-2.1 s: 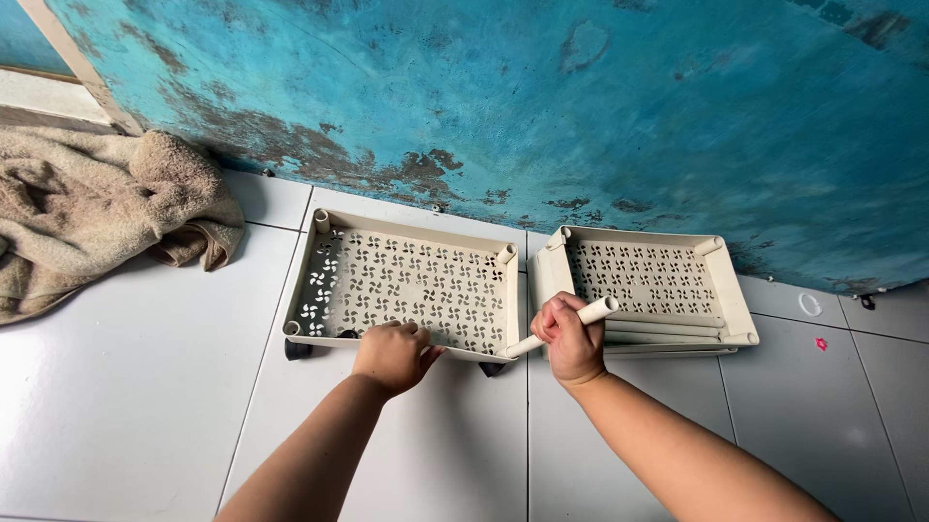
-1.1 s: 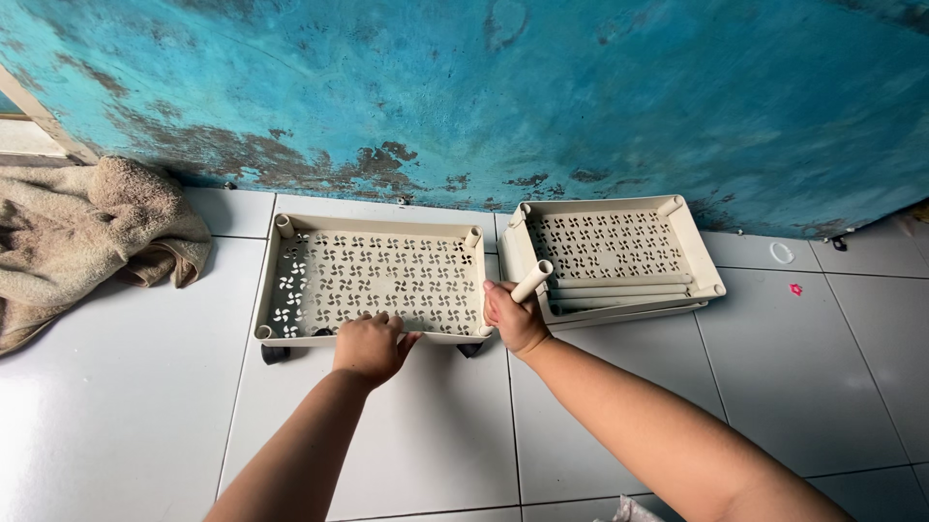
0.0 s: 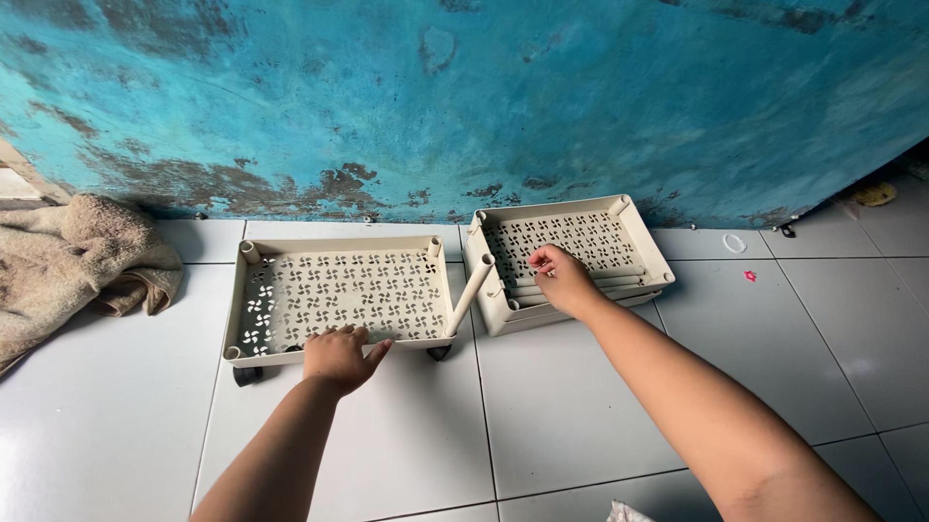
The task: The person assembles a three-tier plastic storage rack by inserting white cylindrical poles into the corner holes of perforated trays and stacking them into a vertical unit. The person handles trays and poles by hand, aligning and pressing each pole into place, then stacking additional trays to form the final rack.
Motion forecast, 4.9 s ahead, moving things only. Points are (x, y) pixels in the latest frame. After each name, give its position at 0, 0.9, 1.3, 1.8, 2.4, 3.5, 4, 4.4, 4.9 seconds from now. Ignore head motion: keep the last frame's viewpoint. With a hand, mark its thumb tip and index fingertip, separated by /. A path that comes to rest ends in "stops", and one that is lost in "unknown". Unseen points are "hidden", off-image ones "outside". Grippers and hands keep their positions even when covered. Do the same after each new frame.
white perforated tray with wheels: (345, 297) (344, 320) (339, 324) (342, 319) stops
white plastic pole: (592, 276) (586, 261) (537, 191) (479, 230) (455, 225) (455, 225) (451, 202) stops
left hand: (387, 344)/(362, 345) (392, 375)/(357, 379) (379, 345)/(361, 331) (402, 370)/(373, 308) (403, 370)/(374, 309) (406, 368)/(378, 306) (407, 368)/(380, 305) (407, 363)/(379, 300) (408, 355)/(379, 294)
right hand: (537, 278)/(531, 264) (558, 265)/(551, 257) (570, 143)/(575, 154) (492, 189)/(503, 211) (451, 187)/(470, 202) (452, 183)/(452, 200) (519, 246)/(518, 243) (549, 294)/(541, 291) (543, 313)/(549, 303)

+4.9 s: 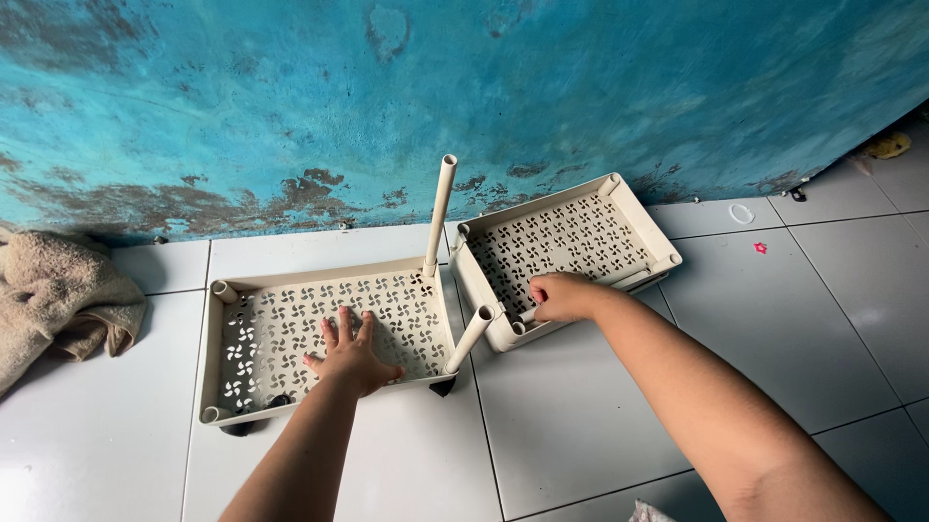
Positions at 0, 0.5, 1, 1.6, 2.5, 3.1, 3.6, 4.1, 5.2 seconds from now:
white perforated tray with wheels: (331, 342) (333, 336) (333, 336) (333, 336) (318, 321) (323, 328) (332, 333) stops
white plastic pole: (584, 293) (598, 237) (571, 145) outside outside (66, 408) (129, 396) stops
left hand: (404, 377)/(367, 313) (402, 360)/(368, 303) (316, 326)/(317, 283) (148, 468)/(129, 401) (217, 415)/(206, 391) (209, 418)/(200, 390) (205, 456)/(207, 453) (344, 439)/(340, 424) (412, 344)/(404, 344)
right hand: (542, 317)/(548, 306) (567, 230)/(568, 228) (552, 88)/(565, 70) (177, 320)/(175, 311) (111, 363)/(104, 362) (122, 366)/(109, 365) (219, 405)/(176, 365) (544, 238)/(543, 228) (519, 361)/(534, 320)

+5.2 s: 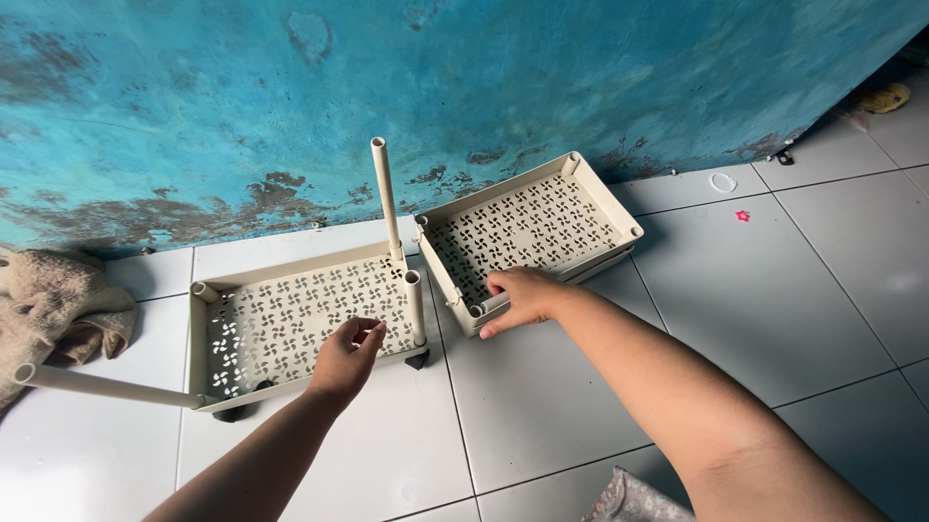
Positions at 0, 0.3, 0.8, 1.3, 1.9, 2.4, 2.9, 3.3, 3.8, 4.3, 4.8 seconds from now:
white plastic pole: (530, 289) (523, 230) (360, 146) (39, 280) (87, 272) (76, 257) (76, 265) (93, 248) (87, 243) (115, 245) (106, 251)
left hand: (381, 331)/(378, 332) (356, 328)/(355, 328) (203, 277)/(217, 262) outside/(1, 285) (180, 350)/(177, 340) (232, 343)/(225, 327) (227, 340)/(220, 324) (222, 339)/(218, 322) (220, 342)/(216, 324) (221, 341)/(216, 324) (232, 346)/(226, 329)
right hand: (489, 340)/(505, 299) (477, 235)/(508, 240) (432, 3)/(441, 84) (108, 169)/(121, 224) (114, 208)/(150, 245) (114, 188)/(151, 229) (103, 199)/(141, 233) (123, 189)/(152, 215) (116, 207)/(141, 216) (126, 192)/(134, 213) (114, 221)/(139, 235)

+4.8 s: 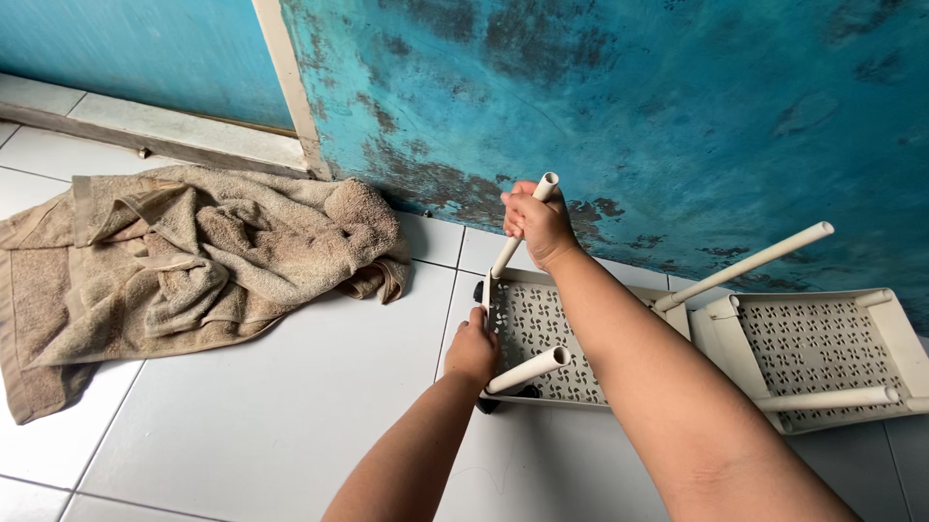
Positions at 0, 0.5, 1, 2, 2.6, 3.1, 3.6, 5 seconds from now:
white perforated tray with wheels: (578, 341) (590, 336) (595, 341) (602, 342) stops
white perforated tray with hooks: (813, 354) (813, 354) (813, 354) (813, 354) (812, 346) (814, 346) (927, 348) (834, 171)
white plastic pole: (524, 226) (535, 223) (533, 224) (546, 247) stops
left hand: (491, 331)/(484, 311) (494, 334)/(484, 309) (494, 332)/(486, 310) (800, 125)/(800, 119) (851, 348)/(836, 339) (837, 360)/(826, 353) (842, 348)/(829, 337) (480, 257)/(473, 242)
right hand: (508, 194)/(524, 215) (516, 186)/(524, 221) (517, 187)/(515, 215) outside (834, 433)/(828, 397) (792, 409)/(798, 401) outside (809, 147)/(862, 133)

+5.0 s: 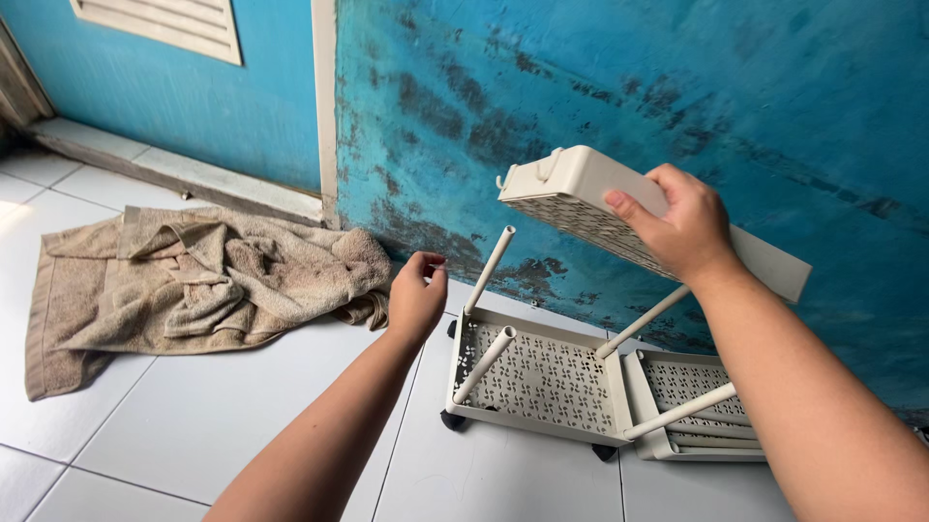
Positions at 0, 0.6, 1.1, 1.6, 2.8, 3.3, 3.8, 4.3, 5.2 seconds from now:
white perforated tray with hooks: (646, 225) (613, 230) (625, 236) (609, 241) (608, 252) (612, 261) (613, 253) (652, 270) (660, 285)
white plastic pole: (682, 410) (682, 410) (682, 410) (682, 410) (682, 410) (682, 410) (682, 410) (682, 410) (701, 412)
white plastic pole: (483, 364) (483, 364) (483, 364) (483, 364) (497, 312) (494, 318) (490, 304) (509, 300) (509, 300)
white plastic pole: (489, 270) (499, 248) (498, 248) (501, 244) (496, 245) (496, 245) (496, 245) hidden hidden
left hand: (442, 268)/(439, 260) (512, 238)/(502, 225) (512, 230)/(507, 235) (517, 224)/(511, 230) (516, 288)/(519, 312) (513, 284)/(516, 306) (504, 275)/(485, 258) (727, 362)/(737, 330) (731, 365)/(734, 358)
right hand: (606, 198)/(637, 197) (602, 226)/(633, 232) (602, 247)/(640, 245) (600, 266)/(630, 265) (565, 281)/(600, 283) (550, 287)/(589, 290) (657, 271)/(673, 241) (756, 420)/(754, 405) (693, 376)/(679, 391)

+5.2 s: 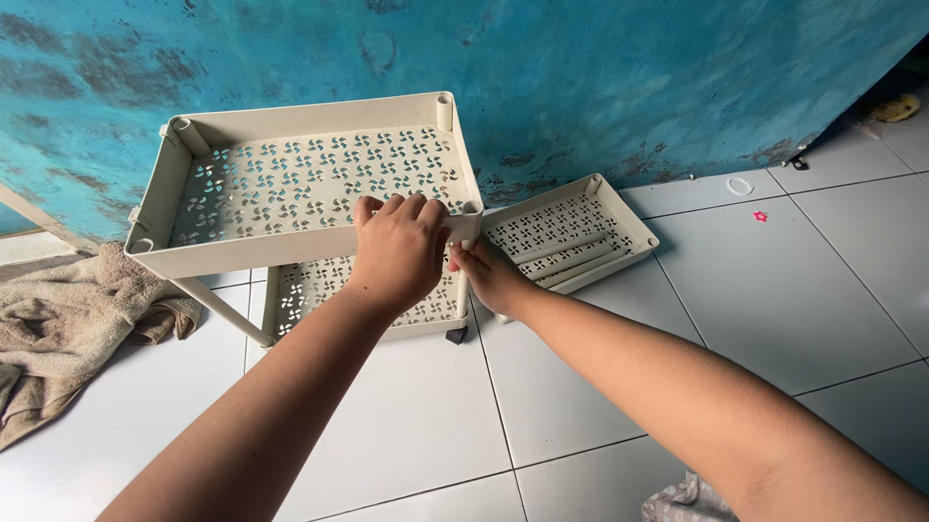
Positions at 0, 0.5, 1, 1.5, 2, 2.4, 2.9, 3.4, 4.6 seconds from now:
white perforated tray with hooks: (316, 186) (310, 180) (313, 179) (311, 175) (306, 181) (306, 180) (328, 173) (293, 186) (303, 204)
white plastic pole: (463, 283) (447, 292) (426, 304) (426, 304) (426, 304) (426, 304) (426, 304) (427, 298) (442, 293)
left hand: (441, 231)/(438, 223) (423, 260)/(409, 247) (431, 174)/(407, 175) (444, 189)/(449, 182) (466, 203)/(454, 172) (478, 211)/(436, 174) (321, 223)/(317, 213) (452, 281)/(449, 300) (334, 335)/(292, 325)
right hand: (454, 248)/(457, 266) (445, 294)/(430, 282) (454, 201)/(445, 178) (451, 165)/(426, 177) (436, 144)/(410, 159) (447, 157)/(440, 147) (450, 139)/(478, 104) (355, 233)/(370, 224) (422, 228)/(401, 216)

